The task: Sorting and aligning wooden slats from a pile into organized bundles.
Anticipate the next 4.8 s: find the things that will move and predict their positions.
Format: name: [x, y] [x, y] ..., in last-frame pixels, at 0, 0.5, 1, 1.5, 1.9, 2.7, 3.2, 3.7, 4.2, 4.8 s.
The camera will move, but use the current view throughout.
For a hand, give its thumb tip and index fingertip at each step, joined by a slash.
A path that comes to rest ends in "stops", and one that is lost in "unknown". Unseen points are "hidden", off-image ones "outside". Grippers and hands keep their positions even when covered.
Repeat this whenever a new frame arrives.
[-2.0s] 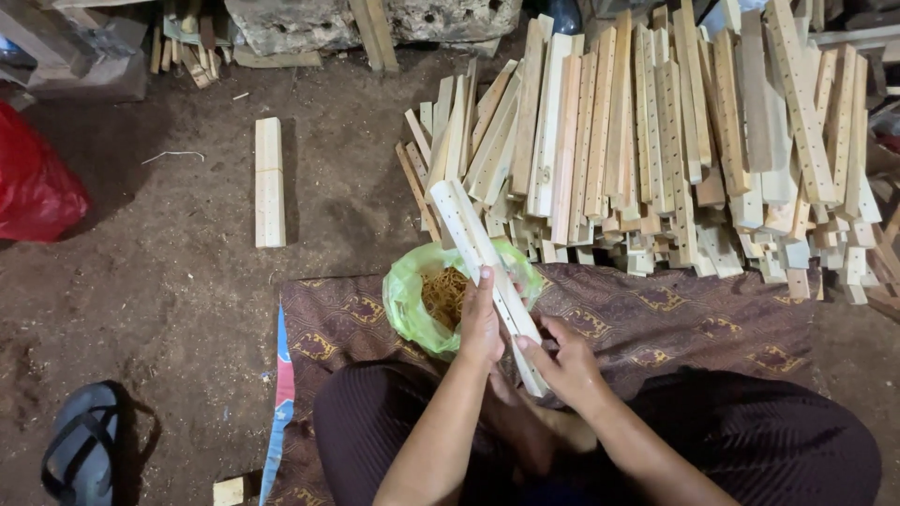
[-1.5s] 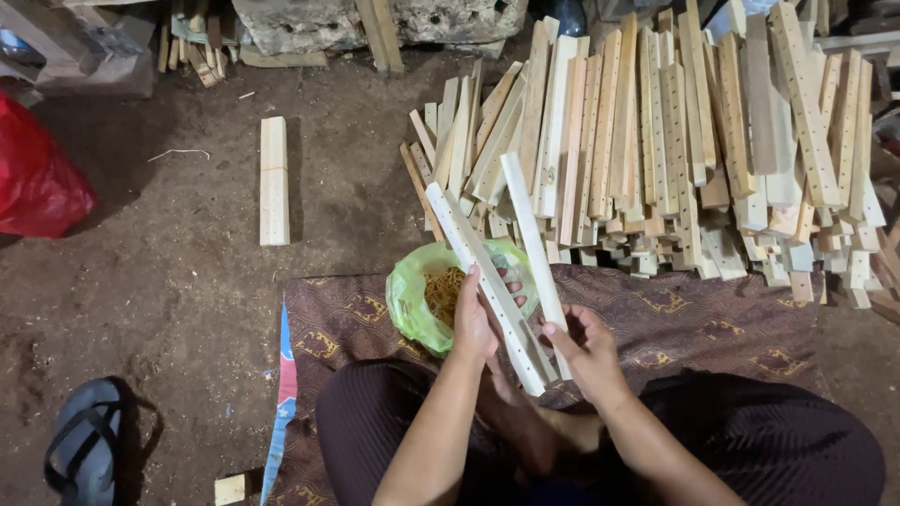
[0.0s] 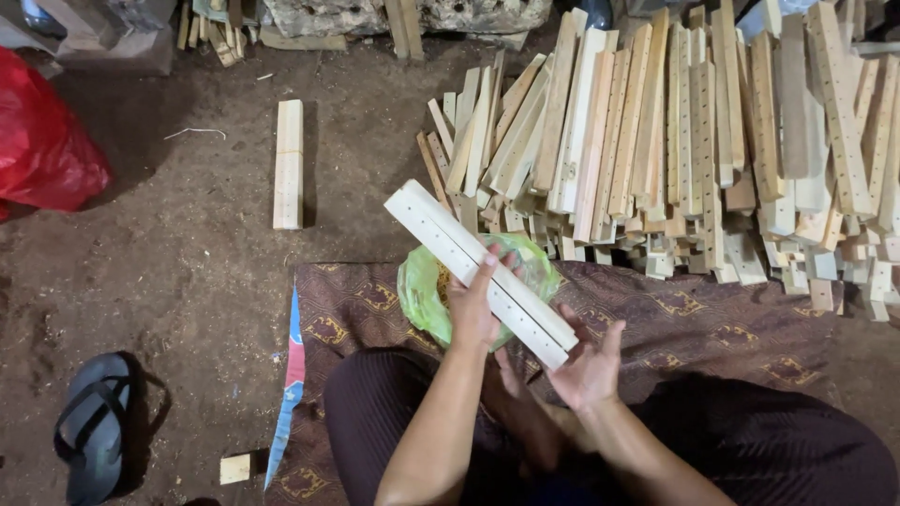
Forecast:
bundle of pale drilled wooden slats: [481, 274] [486, 276] [491, 277] [490, 278] [483, 274] [485, 266] [414, 254] [420, 262] [462, 267] [435, 258]
yellow rubber band: hidden hidden hidden hidden hidden hidden hidden hidden [491, 281] [531, 320]
left hand: [493, 258]/[483, 247] [509, 266]/[500, 257] [515, 271]/[507, 259] [507, 268]/[501, 261] [495, 256]/[493, 248] [510, 282]/[511, 253] [437, 249]/[429, 245] [442, 256]/[436, 250] [481, 285]/[472, 273] [467, 252]/[455, 249]
right hand: [632, 317]/[565, 300] [544, 327]/[538, 319] [525, 336]/[529, 333] [521, 353]/[517, 333] [524, 392]/[536, 309] [514, 359]/[509, 333] [518, 277]/[516, 272] [497, 281]/[485, 279] [491, 272]/[491, 280] [512, 351]/[528, 294]

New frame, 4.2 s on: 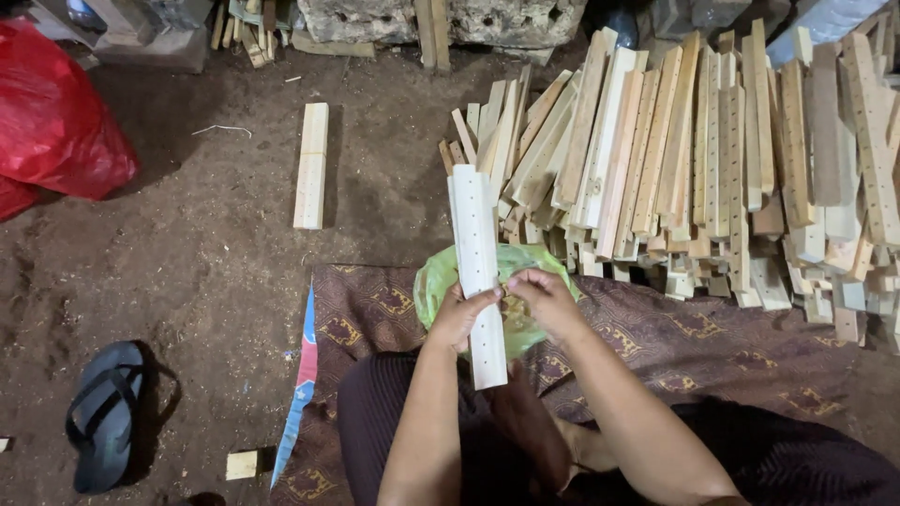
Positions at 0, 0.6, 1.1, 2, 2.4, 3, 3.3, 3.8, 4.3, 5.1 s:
bundle of pale drilled wooden slats: [478, 275] [454, 266] [470, 276] [554, 314] [555, 299] [534, 291] [503, 305] [486, 299] [496, 288] [555, 296]
yellow rubber band: [508, 292] [548, 335] [550, 330] [622, 291] [556, 273] [605, 284] [579, 316] [538, 367] [524, 355] hidden
left hand: [497, 295]/[488, 282] [487, 261]/[475, 258] [493, 274]/[486, 265] [587, 327]/[569, 300] [602, 289]/[563, 249] [558, 283]/[565, 256] [545, 296]/[554, 296] [493, 263]/[487, 258] [511, 259]/[508, 249] [556, 346]/[522, 289]
right hand: [508, 282]/[508, 291] [526, 364]/[544, 307] [530, 351]/[536, 323] [605, 316]/[621, 308] [683, 282]/[671, 282] [617, 264]/[625, 243] [585, 333]/[578, 297] [529, 385]/[529, 368] [511, 409]/[513, 370] [535, 316]/[541, 303]

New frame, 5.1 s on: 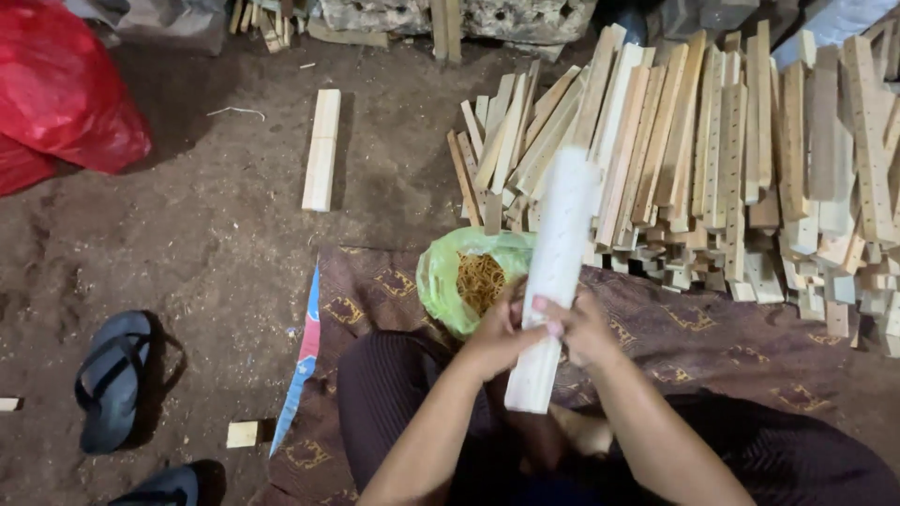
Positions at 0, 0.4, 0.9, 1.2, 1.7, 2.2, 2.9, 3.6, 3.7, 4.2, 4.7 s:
bundle of pale drilled wooden slats: [553, 281] [555, 273] [546, 281] [545, 271] [493, 222] [400, 159] [343, 146] stops
yellow rubber band: hidden hidden hidden [539, 276] [488, 230] [399, 162] [343, 144] stops
left hand: [552, 329]/[521, 276] [558, 372]/[558, 354] [552, 375]/[549, 357] [559, 369]/[553, 366] [507, 312]/[498, 301] [399, 237]/[385, 237] [350, 199]/[329, 212] [334, 214]/[317, 217] [326, 222]/[292, 222] [325, 204]/[299, 198] [410, 198]/[400, 181]
right hand: [533, 300]/[539, 290] [533, 287]/[547, 262] [519, 277]/[530, 262] [537, 237]/[545, 243] [493, 225]/[493, 222] [393, 182]/[413, 168] [345, 176]/[367, 156] [348, 187]/[359, 160] [347, 189]/[356, 162] [343, 206]/[347, 183] [459, 188]/[475, 158]

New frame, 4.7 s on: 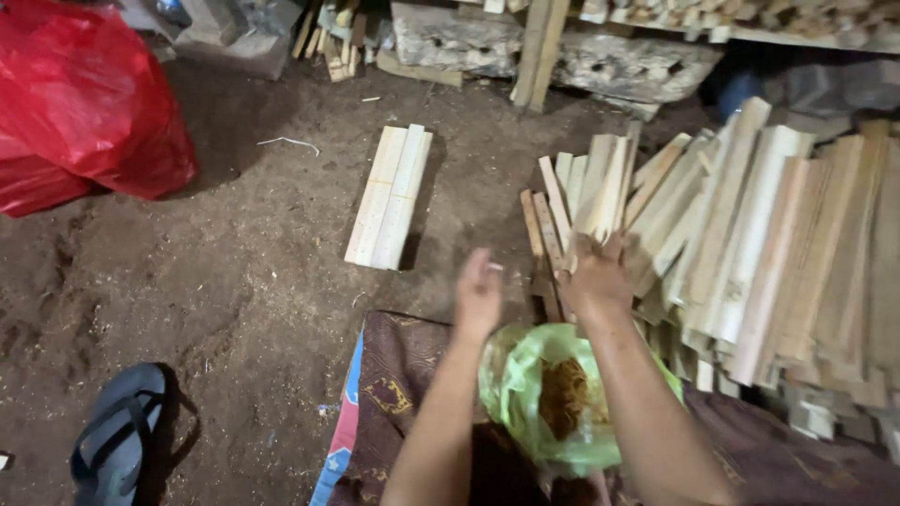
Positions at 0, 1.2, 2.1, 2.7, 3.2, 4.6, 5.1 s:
bunch of tan drilled wooden slats: hidden [581, 303] [660, 404] [644, 421] [622, 396] [614, 385] [627, 396]
left hand: [494, 274]/[483, 251] [600, 363]/[595, 327] [656, 446]/[653, 427] [666, 422]/[656, 410] [655, 412]/[638, 397] [631, 388]/[639, 380] [641, 393]/[637, 388]
right hand: [559, 273]/[581, 238] [653, 333]/[653, 318] [675, 494]/[689, 455] outside/[673, 459] [669, 481]/[681, 448] outside/[644, 482] [751, 384]/[778, 385]

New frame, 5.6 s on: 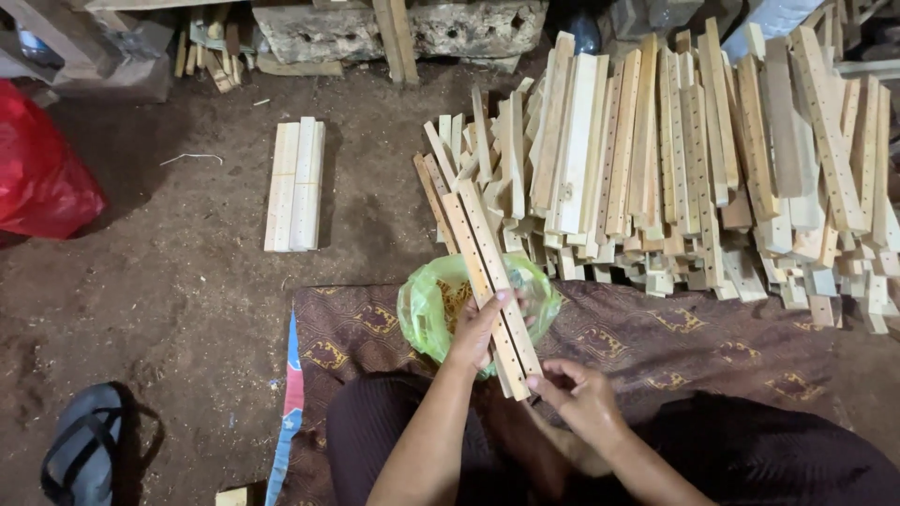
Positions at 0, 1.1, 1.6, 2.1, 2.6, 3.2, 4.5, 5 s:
bunch of tan drilled wooden slats: [494, 290] [485, 287] [475, 298] [474, 299] [488, 299] [516, 299] stops
left hand: [506, 295]/[512, 289] [508, 303]/[496, 281] [488, 297]/[498, 290] [489, 303]/[485, 264] [508, 312]/[501, 270] [520, 305]/[507, 296] [506, 312]/[497, 289] [507, 308]/[505, 288]
right hand: [535, 386]/[541, 364] [527, 345]/[509, 344] [514, 423]/[525, 349] [500, 410]/[509, 366] [536, 357]/[528, 346] [534, 375]/[534, 348] [551, 367]/[564, 338] [551, 368]/[554, 359]

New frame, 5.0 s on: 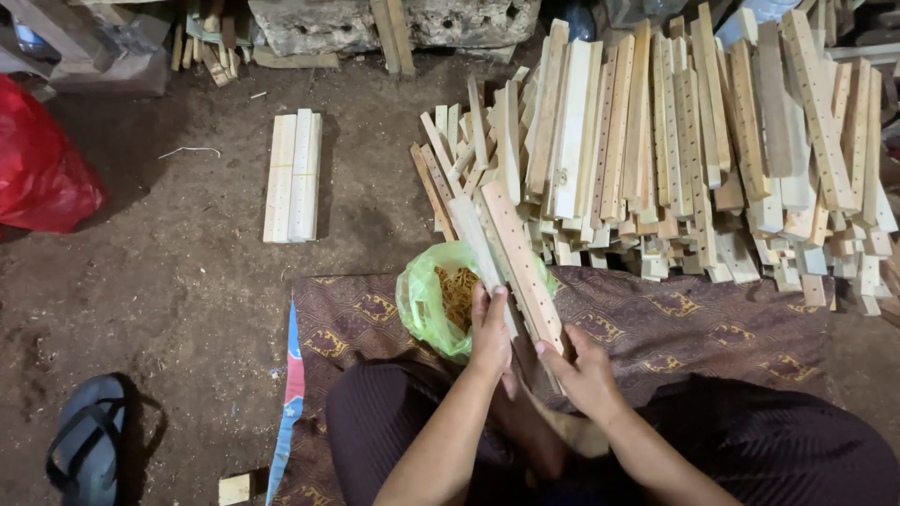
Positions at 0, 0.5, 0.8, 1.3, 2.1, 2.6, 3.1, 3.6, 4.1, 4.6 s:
bunch of tan drilled wooden slats: [513, 284] [500, 287] [507, 287] [512, 300] [510, 299] [511, 292] [506, 292] [504, 297] stops
left hand: [501, 292]/[499, 272] [484, 294]/[502, 280] [479, 292]/[505, 272] [517, 302]/[483, 305] [516, 296]/[513, 289] [524, 301]/[518, 286] [519, 298]/[513, 282] [512, 292]/[512, 286] [526, 302]/[523, 285] [528, 295]/[511, 288]
right hand: [545, 350]/[548, 342] [534, 362]/[539, 333] [545, 353]/[552, 327] [553, 346]/[556, 325] [542, 355]/[548, 325] [547, 352]/[564, 320] [540, 354]/[541, 320] [541, 356]/[538, 320] [526, 375]/[526, 365] [524, 351]/[537, 322]

